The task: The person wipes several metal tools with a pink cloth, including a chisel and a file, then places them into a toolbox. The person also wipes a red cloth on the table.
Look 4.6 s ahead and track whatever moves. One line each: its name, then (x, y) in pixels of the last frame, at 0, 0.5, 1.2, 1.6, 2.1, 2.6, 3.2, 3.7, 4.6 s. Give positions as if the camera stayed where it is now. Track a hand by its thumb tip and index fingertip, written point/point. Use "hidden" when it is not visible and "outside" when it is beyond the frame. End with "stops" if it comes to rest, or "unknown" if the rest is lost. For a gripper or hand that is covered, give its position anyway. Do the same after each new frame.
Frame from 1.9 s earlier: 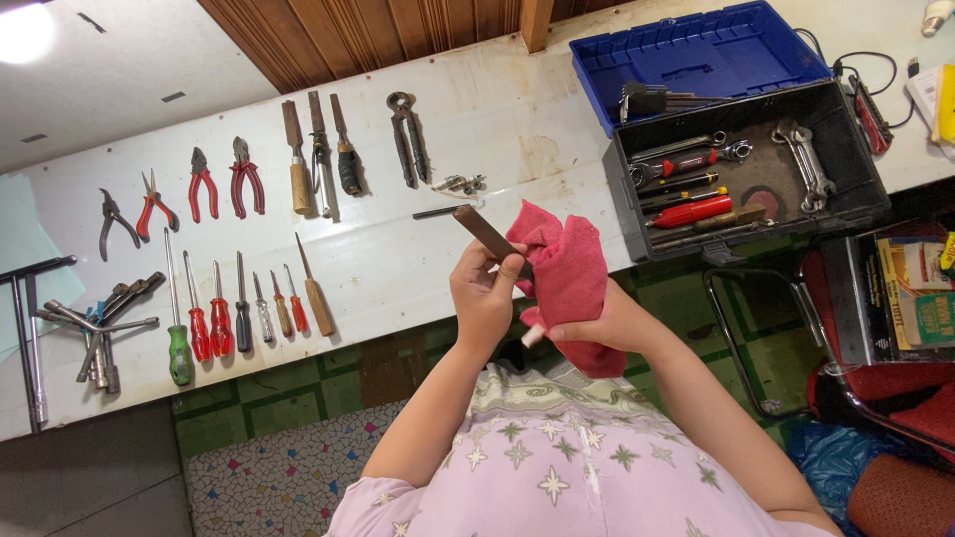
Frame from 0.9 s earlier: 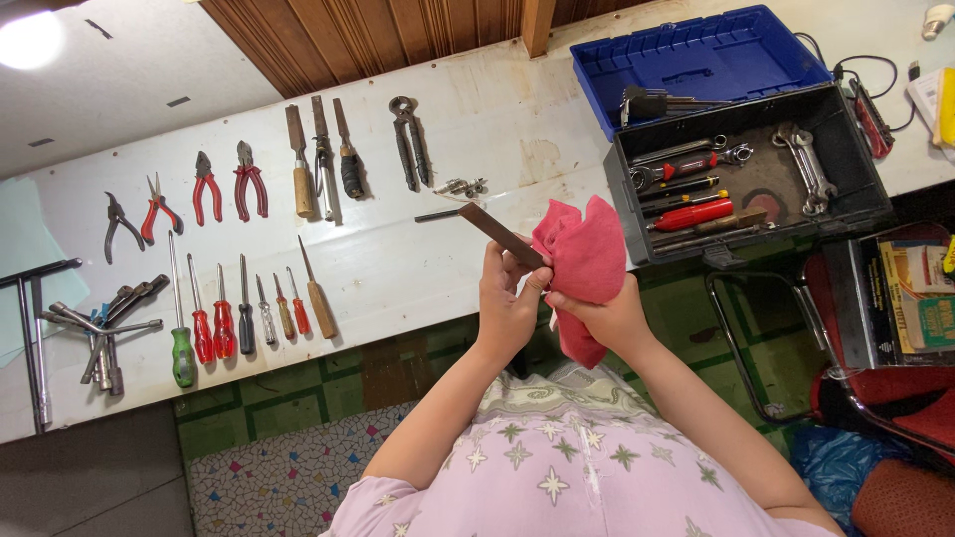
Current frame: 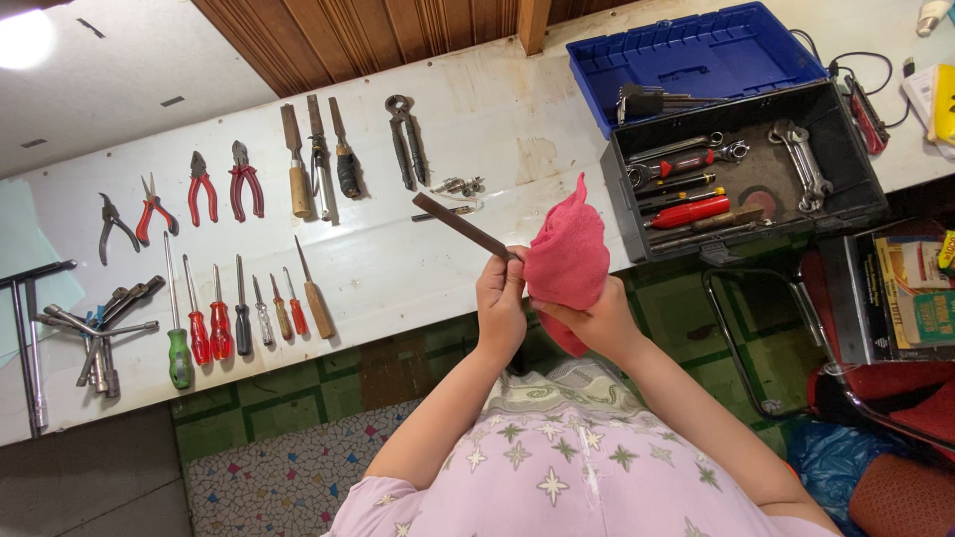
pink cloth: (569, 261) (608, 247) (580, 242) (600, 207) (591, 211) (594, 211) (597, 207) (565, 271) (605, 253)
flat file-like chisel with orange wooden handle: (492, 246) (466, 247) (534, 229) (566, 258) (561, 254) (563, 252) (565, 250) (568, 262) (576, 265)
left hand: (516, 259)/(529, 261) (489, 261)/(508, 263) (523, 255)/(538, 276) (549, 280)/(546, 302) (546, 274)/(547, 297) (545, 273)/(542, 297) (547, 274)/(541, 296) (554, 273)/(548, 294) (562, 287)/(546, 299)
right hand: (536, 308)/(542, 282) (613, 242)/(610, 229) (569, 282)/(621, 210) (593, 225)/(620, 180) (590, 232)/(609, 187) (591, 232)/(610, 187) (597, 231)/(613, 188) (636, 240)/(574, 242) (621, 217)/(610, 209)

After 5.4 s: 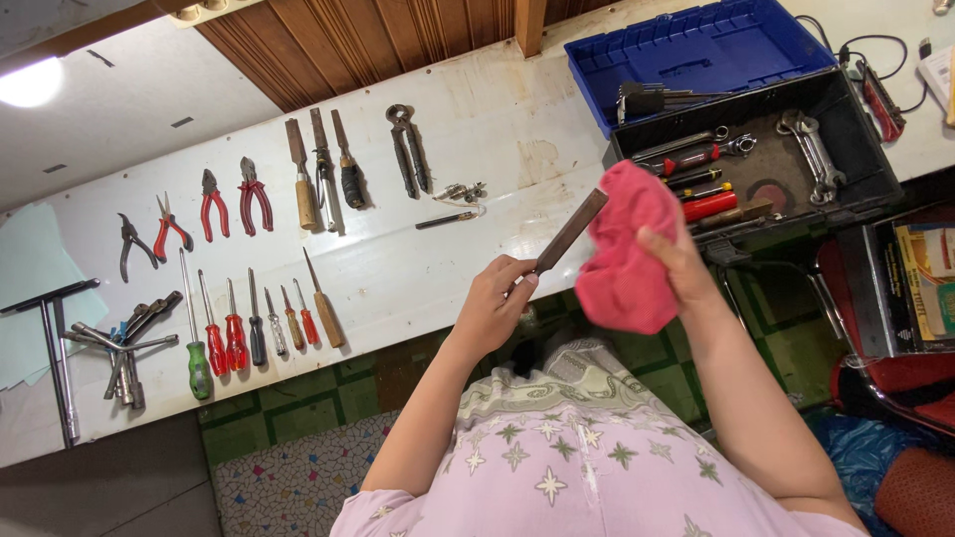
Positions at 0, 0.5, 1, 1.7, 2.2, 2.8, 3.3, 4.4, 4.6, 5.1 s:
pink cloth: (628, 251) (568, 241) (507, 225) stops
flat file-like chisel with orange wooden handle: (552, 254) (533, 246) (581, 222) (734, 181) (687, 232) (676, 240) (706, 218) stops
left hand: (534, 277)/(537, 266) (519, 273)/(520, 265) (584, 245)/(580, 232) (643, 221)/(625, 181) (637, 223)/(615, 188) (642, 222)/(620, 193) (604, 230)/(582, 201) (359, 237)/(337, 219) (324, 221)/(300, 202) (321, 208)/(304, 209)
right hand: (638, 230)/(647, 183) (590, 205)/(585, 192) (585, 273)/(580, 226) (759, 203)/(748, 183) (700, 236)/(684, 227) (680, 234)/(668, 234) (646, 200)/(639, 197) (501, 292)/(474, 250) (509, 287)/(485, 247) (503, 284)/(484, 238)

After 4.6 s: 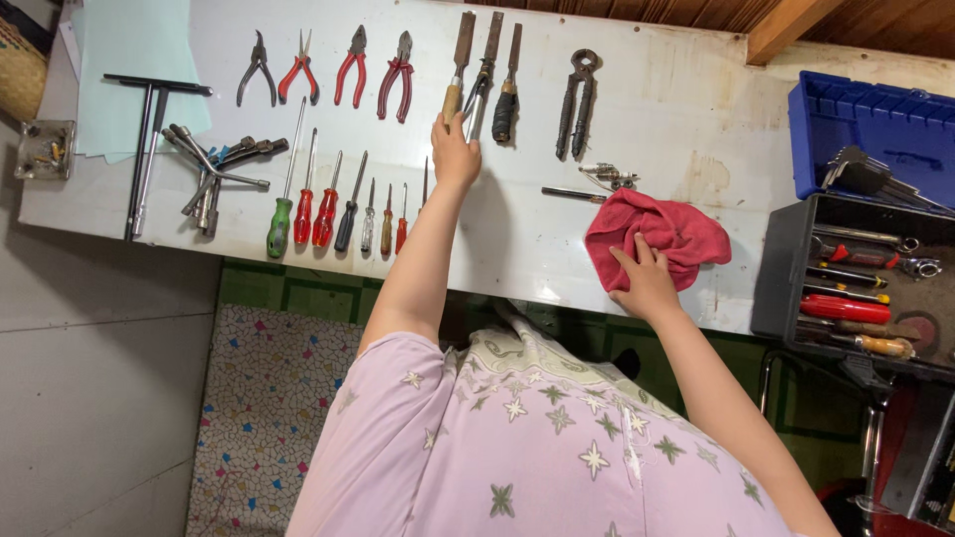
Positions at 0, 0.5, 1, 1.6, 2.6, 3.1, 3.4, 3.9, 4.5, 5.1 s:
pink cloth: (657, 239) (657, 239) (649, 247) (803, 259) (806, 305) (820, 342) (893, 325) (861, 322) (871, 296) (831, 321)
chisel with pale wooden handle and silver collar: (457, 76) (469, 84) (500, 121) (676, 233) (729, 298) (751, 308) (758, 290) (852, 270) (821, 312) (834, 305)
left hand: (471, 141)/(460, 110) (472, 125)/(453, 116) (487, 181)/(504, 166) (631, 272)/(614, 263) (699, 311)/(660, 294) (712, 319)/(671, 297) (709, 308)/(674, 286) (763, 317)/(739, 307) (789, 335)/(744, 333) (774, 330)/(737, 333)
right hand: (612, 299)/(611, 249) (614, 296)/(624, 243) (642, 292)/(683, 226) (789, 293)/(856, 261) (821, 326)/(823, 274) (824, 341)/(839, 325) (910, 304)/(919, 297) (923, 320)/(893, 277) (919, 281)/(920, 262) (870, 297)/(904, 238)

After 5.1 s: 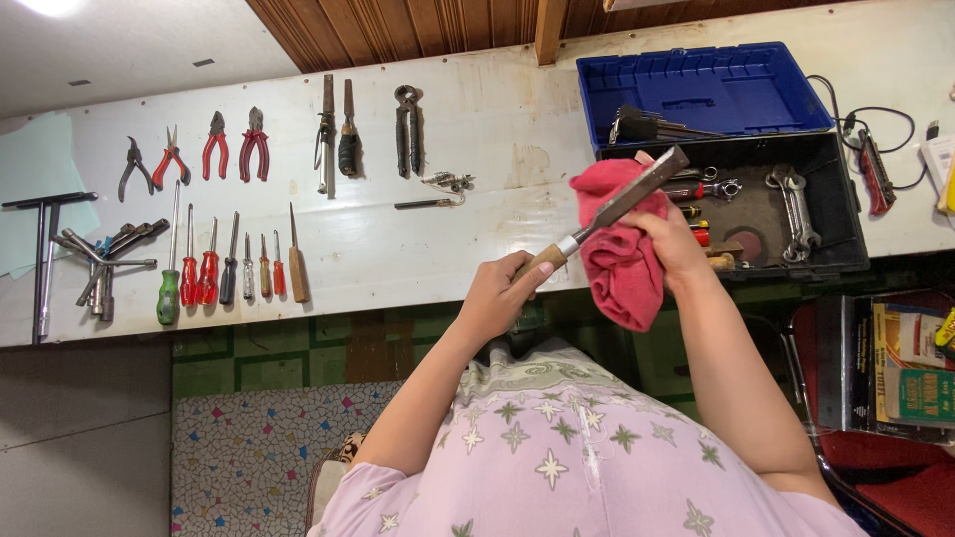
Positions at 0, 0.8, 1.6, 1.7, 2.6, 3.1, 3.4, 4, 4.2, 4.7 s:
pink cloth: (619, 246) (602, 222) (693, 170) (694, 181) (598, 274) (583, 282) (590, 248) (605, 253) (589, 270) (585, 275)
chisel with pale wooden handle and silver collar: (588, 230) (592, 189) (590, 236) (587, 216) (575, 231) (565, 240) (545, 236) (530, 236) (528, 235) (521, 232)
left hand: (548, 265)/(539, 279) (547, 256)/(536, 276) (548, 271)/(534, 280) (537, 260)/(537, 269) (585, 247)/(582, 229) (557, 242)/(557, 223) (535, 235)/(534, 232) (512, 226)/(509, 223) (508, 221)/(505, 217) (544, 232)/(564, 229)
right hand: (627, 216)/(638, 163) (610, 248)/(602, 193) (728, 151)/(706, 134) (738, 159)/(691, 142) (565, 285)/(569, 248) (573, 274)/(568, 245) (574, 293)/(575, 221) (601, 292)/(607, 219) (567, 304)/(576, 237) (568, 285)/(579, 250)

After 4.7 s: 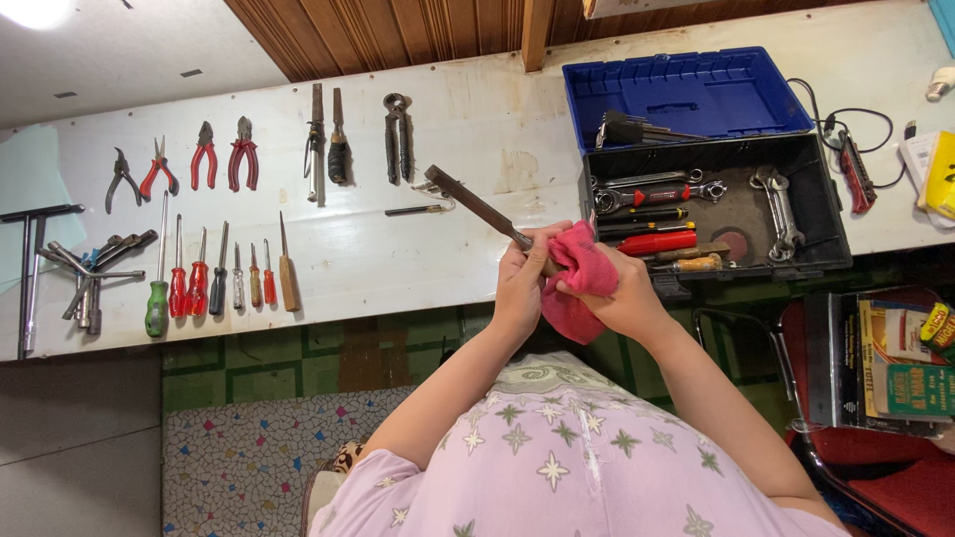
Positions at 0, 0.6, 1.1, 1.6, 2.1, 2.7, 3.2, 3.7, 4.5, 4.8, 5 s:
pink cloth: (579, 277) (683, 223) (562, 288) (563, 286) (633, 288) (716, 306) (785, 259) (789, 250) (614, 273) (643, 274) (679, 273)
chisel with pale wooden handle and silver collar: (515, 236) (466, 229) (480, 244) (488, 239) (567, 235) (680, 240) (725, 252) (705, 299) (598, 292) (590, 297) (620, 291)
left hand: (537, 235)/(558, 232) (452, 215)/(476, 221) (468, 224)/(489, 247) (500, 243)/(510, 251) (601, 252)/(617, 240) (722, 264)/(707, 260) (727, 286)/(704, 276) (694, 331)/(676, 315) (551, 310)/(545, 327) (546, 308)/(538, 321) (571, 301)/(563, 314)
right hand: (562, 287)/(573, 252) (677, 240)/(692, 208) (533, 309)/(557, 267) (549, 315)/(554, 260) (630, 273)/(622, 267) (700, 296)/(703, 270) (804, 288)/(789, 235) (809, 243)/(813, 222) (614, 264)/(624, 246) (660, 262)/(673, 246) (687, 266)/(703, 249)

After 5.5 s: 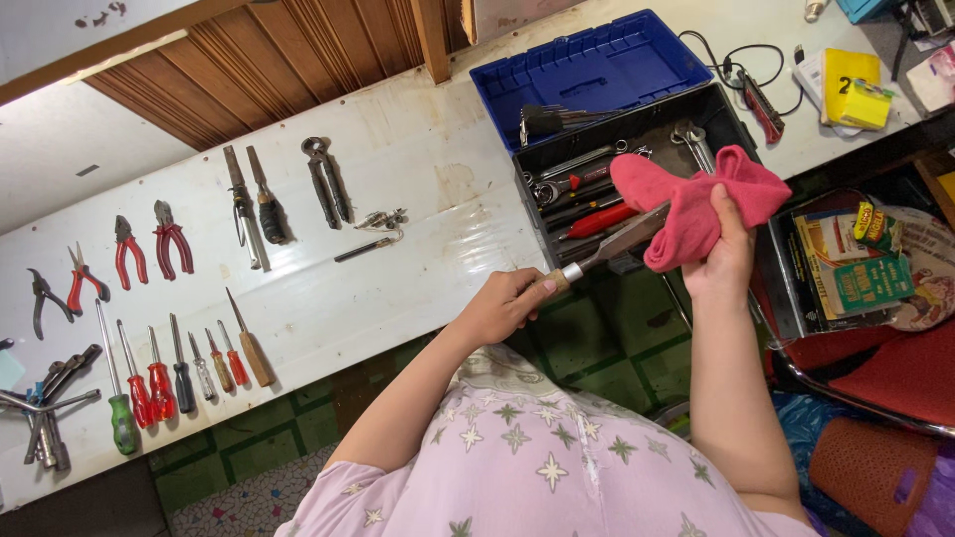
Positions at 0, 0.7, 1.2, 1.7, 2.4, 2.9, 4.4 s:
pink cloth: (694, 204) (622, 240) (645, 219) (578, 244) (520, 252) (523, 280) (525, 282)
chisel with pale wooden handle and silver collar: (594, 260) (619, 240) (605, 258) (566, 254) (524, 237) (534, 254) (459, 267)
left hand: (553, 282)/(549, 296) (578, 273)/(573, 288) (566, 284)/(561, 292) (527, 289)/(527, 298) (497, 293)/(485, 271) (484, 266)/(466, 230) (426, 248)/(429, 246)
right hand: (718, 192)/(714, 175) (629, 238)/(636, 209) (667, 202)/(671, 178) (585, 229)/(594, 205) (535, 262)/(528, 240) (519, 276)/(515, 258) (515, 322)/(515, 290)

